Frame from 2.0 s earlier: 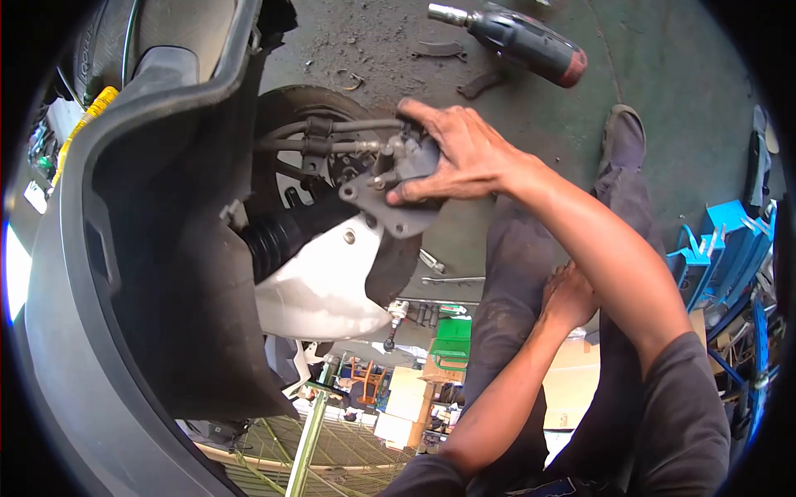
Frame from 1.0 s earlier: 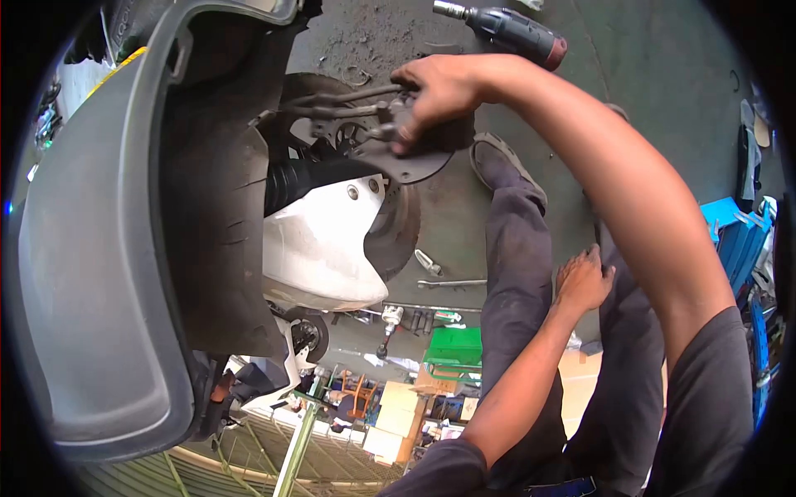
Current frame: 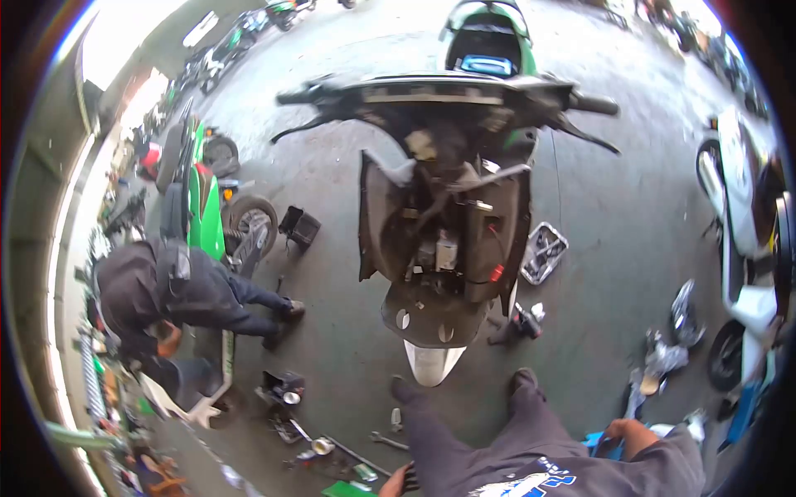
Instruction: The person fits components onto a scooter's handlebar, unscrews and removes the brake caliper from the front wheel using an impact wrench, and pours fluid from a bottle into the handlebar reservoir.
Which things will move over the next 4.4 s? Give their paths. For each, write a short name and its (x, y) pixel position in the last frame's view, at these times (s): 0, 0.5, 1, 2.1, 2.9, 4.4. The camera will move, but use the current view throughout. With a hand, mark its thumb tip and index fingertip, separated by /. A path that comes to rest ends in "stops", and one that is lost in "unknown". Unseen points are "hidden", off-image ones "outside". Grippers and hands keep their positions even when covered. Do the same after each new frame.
scooter handlebar with headlight: (442, 102) (442, 102) (475, 106) (461, 132) (468, 134) (449, 135)
left hand: (409, 459)/(416, 465) (318, 398)/(328, 402) (242, 185)/(254, 187) (319, 102)/(312, 123) (317, 97)/(328, 117) (305, 98)/(328, 114)
right hand: (597, 440)/(603, 438) (330, 199)/(324, 173) (330, 134)/(327, 94) (315, 118)/(323, 104) stops

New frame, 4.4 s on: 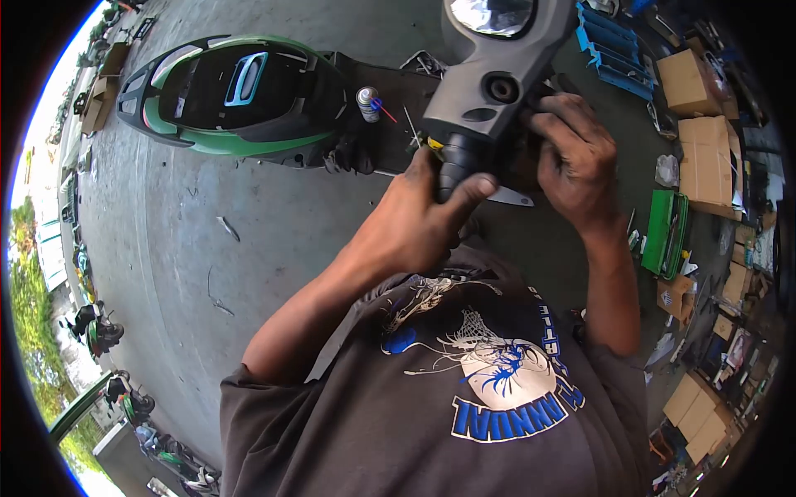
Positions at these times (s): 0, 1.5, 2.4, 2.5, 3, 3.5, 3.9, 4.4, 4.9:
scooter handlebar with headlight: (504, 25) (516, 6) (518, 6) (517, 4) (513, 4) (516, 13) (516, 17) (510, 46) (537, 69)
left hand: (486, 177)/(448, 179) (447, 156)/(460, 194) (485, 185)/(464, 184) (481, 177)/(452, 162) (465, 203)/(408, 139) (472, 216)/(428, 151) (472, 216)/(431, 153) (475, 216)/(434, 152) (508, 164)/(514, 130)
right hand: (551, 139)/(534, 117) (520, 157)/(514, 129) (532, 154)/(523, 129) (536, 147)/(524, 126) (529, 146)/(529, 116) (521, 126)/(539, 103) (520, 130)/(538, 106) (553, 111)/(552, 95) (556, 112)/(556, 94)

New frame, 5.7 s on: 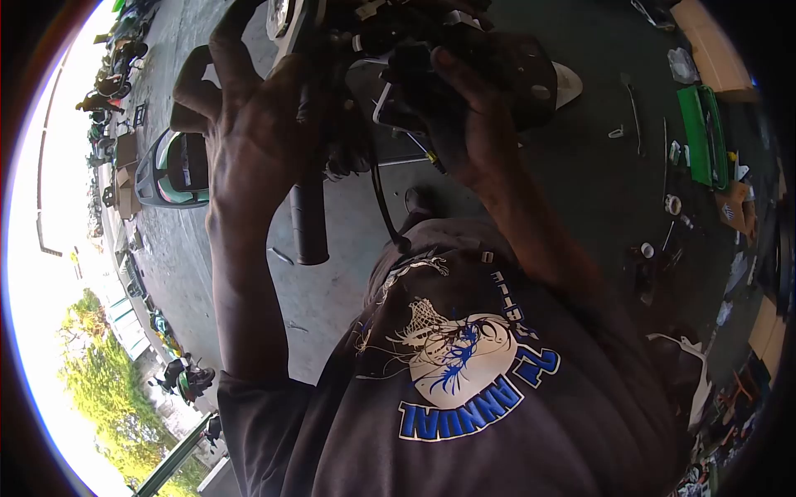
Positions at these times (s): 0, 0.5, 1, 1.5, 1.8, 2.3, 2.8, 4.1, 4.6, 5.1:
scooter handlebar with headlight: (305, 25) (302, 25) (302, 15) (304, 7) stops
black reservoir cap: (417, 65) (421, 75) (403, 84) (388, 61) (387, 57) (432, 142) (461, 174) (421, 221) (253, 243) hidden
left hand: (316, 82)/(319, 53) (329, 104)/(324, 64) (305, 117)/(316, 90) (297, 98)/(288, 85) (304, 65)/(319, 43) (425, 86)/(455, 81) (427, 149)/(424, 115) (414, 252)/(384, 212) (265, 255)/(234, 254) (370, 146)/(356, 139)
right hand: (445, 56)/(425, 53) (448, 67)/(429, 62) (430, 75)/(414, 70) (420, 45)/(393, 51) (410, 24)/(384, 53) (457, 100)/(422, 131) (489, 127)/(438, 166) (459, 187)/(423, 198) (494, 171)/(479, 179) (500, 285)/(508, 276)

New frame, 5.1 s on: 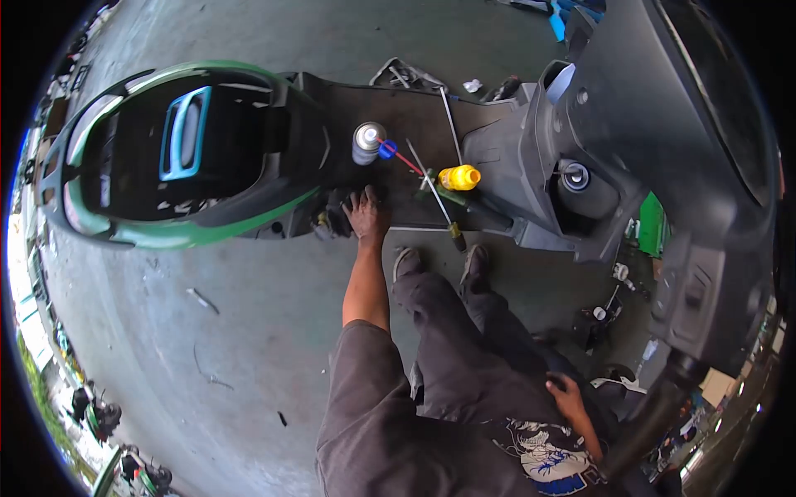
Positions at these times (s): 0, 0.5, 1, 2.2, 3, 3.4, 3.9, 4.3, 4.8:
scooter handlebar with headlight: (721, 137) (721, 137) (721, 137) (709, 141) (666, 203) (682, 193) (688, 186) (695, 183) (704, 174)
yellow plastic bottle: (458, 178) (464, 177) (498, 258) (738, 288) (748, 282) (749, 282) (754, 291) (752, 288) (749, 278)
black brake lever: (664, 385) (664, 385) (664, 385) (649, 381) (650, 385) (652, 387) (651, 386) (650, 384) (646, 380)
left hand: (386, 202)/(368, 188) (462, 197)/(455, 162) (511, 278)/(483, 230) (634, 432)/(638, 358) (642, 431)/(636, 360) (644, 433)/(643, 362) (641, 433)/(641, 362) (639, 432)/(637, 361) (626, 431)/(632, 362)
right hand: (547, 384)/(549, 374) (527, 394)/(530, 384) (518, 343)/(545, 315) (733, 316)/(771, 296) (746, 322)/(772, 283) (751, 325)/(771, 277) (753, 338)/(774, 286) (751, 336)/(773, 281) (750, 331)/(768, 266)

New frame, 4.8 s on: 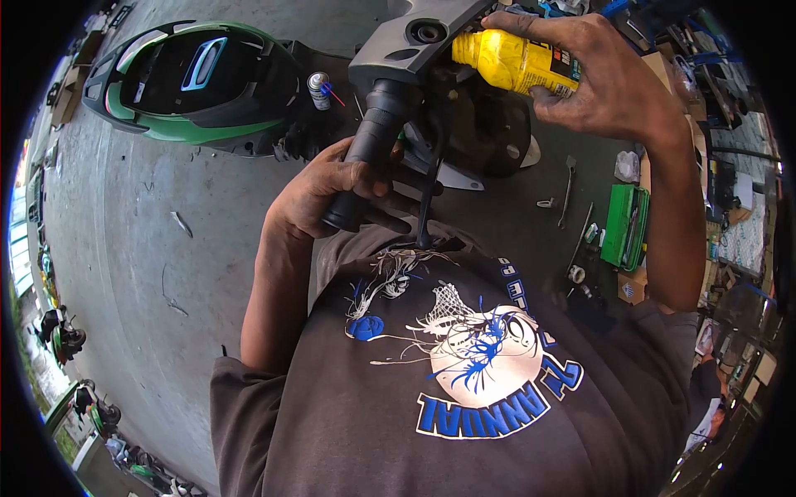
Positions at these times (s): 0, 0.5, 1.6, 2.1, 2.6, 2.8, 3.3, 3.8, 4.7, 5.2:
scooter handlebar with headlight: (429, 15) (437, 3) outside stops
yellow plastic bottle: (519, 63) (519, 66) (490, 108) (557, 182) (580, 212) (583, 216) (584, 221) (585, 223) (585, 219) (590, 217)
black brake lever: (430, 184) (431, 186) (424, 182) (403, 174) (419, 173) (422, 173) (421, 172) (391, 171) (401, 172) (423, 171)
right hand: (546, 104)/(502, 24) (554, 106)/(511, 30) (490, 144)/(521, 82) (552, 201)/(587, 166) (575, 229)/(609, 205) (575, 236)/(609, 212) (576, 240)/(609, 214) (579, 242)/(603, 219) (577, 239)/(608, 213) (581, 239)/(614, 213)

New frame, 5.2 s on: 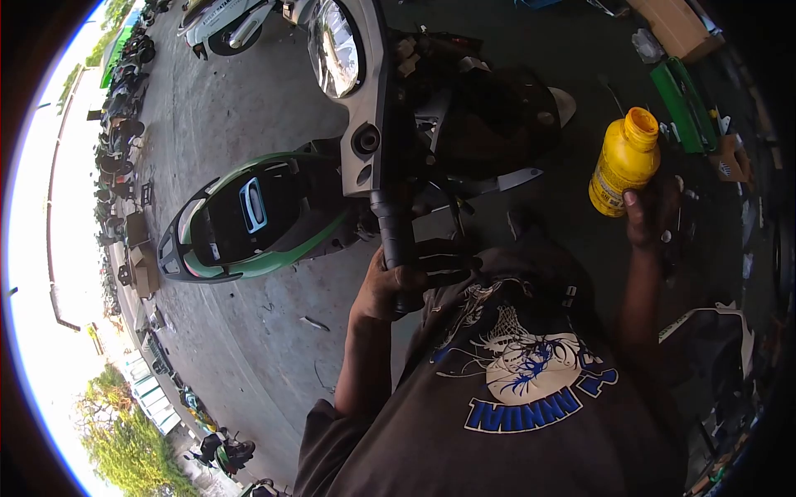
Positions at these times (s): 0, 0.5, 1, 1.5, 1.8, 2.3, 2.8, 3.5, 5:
yellow plastic bottle: (624, 163) (626, 162) (633, 160) (632, 160) (635, 157) (638, 159) stops
black brake lever: (456, 221) (437, 232) (456, 221) (435, 234) (460, 223) (456, 223) (436, 231) (456, 220) (449, 218)
left hand: (418, 277)/(424, 216) (414, 273)/(420, 226) (419, 274)/(428, 218) (415, 270)/(425, 236) (416, 271)/(412, 217) (413, 272)/(425, 219) (417, 274)/(425, 230) (419, 274)/(425, 216) (420, 277)/(425, 222)
right hand: (626, 193)/(644, 140) (625, 190)/(645, 140) (635, 188)/(649, 143) (636, 188)/(652, 141) (638, 184)/(650, 143) (642, 185)/(655, 139) (643, 185)/(658, 141) stops

